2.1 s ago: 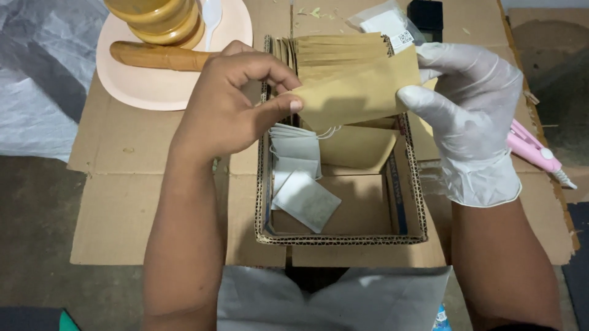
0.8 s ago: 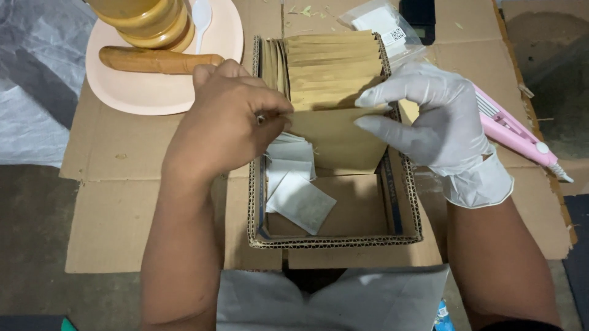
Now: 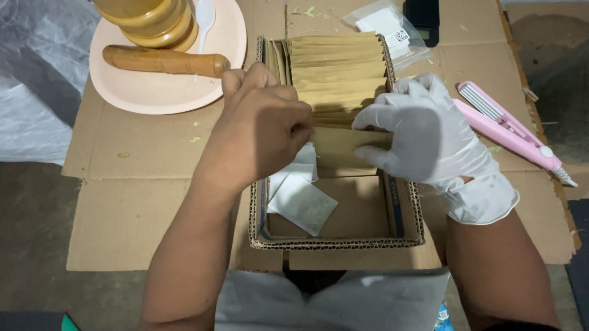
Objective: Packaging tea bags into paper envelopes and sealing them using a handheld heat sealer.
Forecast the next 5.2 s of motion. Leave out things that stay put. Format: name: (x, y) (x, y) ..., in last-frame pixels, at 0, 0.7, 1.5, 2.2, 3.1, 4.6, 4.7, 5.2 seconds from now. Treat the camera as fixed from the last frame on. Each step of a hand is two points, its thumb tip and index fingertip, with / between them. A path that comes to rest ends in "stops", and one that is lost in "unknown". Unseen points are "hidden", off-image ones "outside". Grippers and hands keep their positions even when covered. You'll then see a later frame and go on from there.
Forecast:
brown paper envelope: (342, 147) (339, 145) (344, 146) (341, 147) (348, 159) stops
white tea bag: hidden hidden hidden hidden hidden (329, 119) (345, 120) (361, 141)
left hand: (313, 130)/(292, 143) (304, 129)/(288, 144) (299, 128)/(285, 145) (301, 128)/(287, 141) (290, 159)/(288, 141) (323, 105)/(319, 105) (337, 120)/(334, 117) (337, 143)/(340, 124)
right hand: (355, 153)/(359, 125) (360, 148)/(372, 119) (363, 149)/(372, 131) (360, 153)/(366, 132) (349, 126)/(358, 115) (344, 135)/(343, 103) (352, 130)/(368, 69) (362, 134)/(358, 106)

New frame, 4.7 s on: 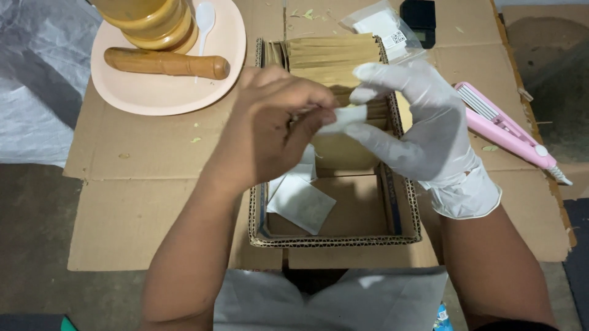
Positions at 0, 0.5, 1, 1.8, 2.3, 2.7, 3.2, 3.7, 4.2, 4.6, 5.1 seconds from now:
white tea bag: (341, 119) (358, 139) (341, 154) (348, 155) (338, 147) stops
white tea bag: (303, 204) (303, 204) (303, 204) (303, 204) (303, 204) (303, 204) (293, 190) (310, 175) (305, 162) (321, 146) (289, 184)
left hand: (334, 119)/(330, 116) (334, 142)/(337, 124) (329, 141)/(326, 131) (323, 140)/(316, 135) (313, 117)/(306, 121) (310, 117)/(307, 118) (313, 121)/(308, 121) (298, 174)/(299, 134) (293, 168)/(281, 145) (289, 160)/(283, 139) (285, 173)/(279, 148)
right hand: (348, 129)/(363, 69) (359, 133)/(354, 106) (362, 135)/(348, 99) (363, 131)/(347, 110) (347, 214)/(326, 212) (347, 210)/(315, 213) (312, 203)/(312, 207) (318, 180)/(313, 181) (311, 166)/(296, 140) (344, 143)/(331, 107) (301, 184)/(293, 151)

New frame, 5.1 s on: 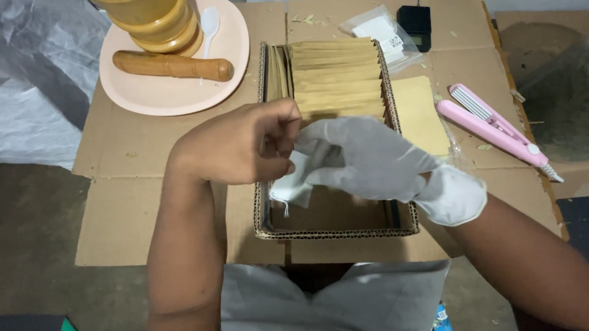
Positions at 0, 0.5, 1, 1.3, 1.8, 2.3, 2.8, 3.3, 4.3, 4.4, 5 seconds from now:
white tea bag: (293, 177) (287, 175) (312, 198) (298, 181) (302, 165) (291, 162) hidden hidden hidden hidden hidden
white tea bag: (300, 199) (300, 199) (300, 199) (300, 199) (300, 199) (286, 206) (287, 172) (287, 167) (289, 179) stops
left hand: (288, 168)/(283, 143) (298, 168)/(277, 146) (301, 156)/(291, 130) (298, 144)/(294, 122) (298, 140)/(295, 121) (300, 142)/(298, 121) (288, 130)/(288, 108) (290, 125)/(286, 102) (296, 142)/(301, 124) (303, 143)/(306, 124) (327, 148)/(327, 135)
right hand: (304, 178)/(296, 147) (306, 178)/(301, 163) (332, 174)/(322, 173) (316, 166)/(313, 166) (317, 170)/(301, 158) (297, 187)/(313, 187) (295, 164)/(308, 155) (299, 144)/(303, 138) (317, 144)/(318, 129) (332, 136)/(327, 124) (374, 139)/(374, 120)

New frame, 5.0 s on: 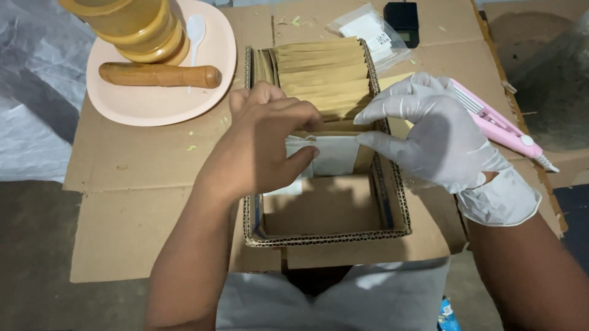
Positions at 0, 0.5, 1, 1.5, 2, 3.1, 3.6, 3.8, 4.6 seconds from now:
left hand: (315, 152)/(314, 139) (305, 153)/(310, 138) (281, 151)/(291, 142) (281, 152)/(293, 143) (273, 152)/(298, 145) (263, 154)/(280, 152) (276, 154)/(293, 149) (295, 156)/(306, 149) (300, 153)/(314, 140)
right hand: (362, 139)/(361, 121) (341, 159)/(346, 146) (341, 186)/(344, 192) (312, 179)/(310, 173) (313, 185)/(305, 172) (328, 182)/(303, 169) (345, 190)/(354, 179) (340, 166)/(352, 161) (335, 160)/(324, 145)

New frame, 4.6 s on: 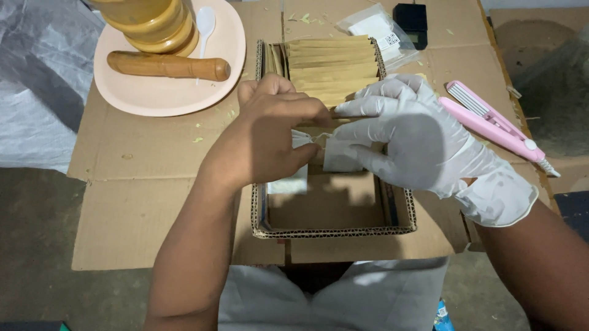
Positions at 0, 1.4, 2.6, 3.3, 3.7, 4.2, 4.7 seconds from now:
white tea bag: (342, 156) (342, 156) (342, 156) (342, 156) (342, 156) (348, 148) (346, 133)
pink handheld heat sealer: (491, 123) (530, 106) (528, 113) (454, 78) (411, 85) (395, 97) (396, 104)
left hand: (314, 147)/(328, 133) (450, 114)/(455, 128) (474, 118)/(468, 101) (364, 136)/(366, 114) (343, 135)/(341, 123) (331, 131)/(328, 130) (332, 119)/(315, 114)
right hand: (347, 155)/(336, 139) (508, 125)/(510, 101) (512, 145)/(533, 89) (440, 109)/(434, 53) (409, 109)/(396, 59) (389, 117)/(383, 68) (404, 118)/(384, 84)

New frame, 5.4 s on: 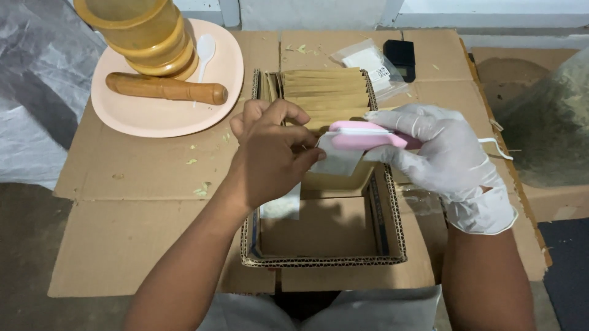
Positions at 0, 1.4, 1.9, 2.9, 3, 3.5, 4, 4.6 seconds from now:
white tea bag: (337, 156) (337, 164) (332, 175) (329, 177) stops
pink handheld heat sealer: (379, 137) (365, 142) (355, 148) (335, 151) (337, 150) (337, 149) (337, 148) (345, 146)
left hand: (326, 152)/(316, 154) (326, 156)/(314, 154) (342, 170)/(328, 145) (326, 160)/(313, 164) (328, 159)/(309, 168) (330, 160)/(326, 154) (314, 160)/(324, 150) (329, 155)/(328, 147)
right hand: (378, 149)/(372, 119) (353, 160)/(358, 120) (357, 158)/(346, 129) (335, 161)/(329, 134) (333, 160)/(328, 134) (332, 166)/(329, 135) (329, 170)/(329, 135) (330, 161)/(338, 119)

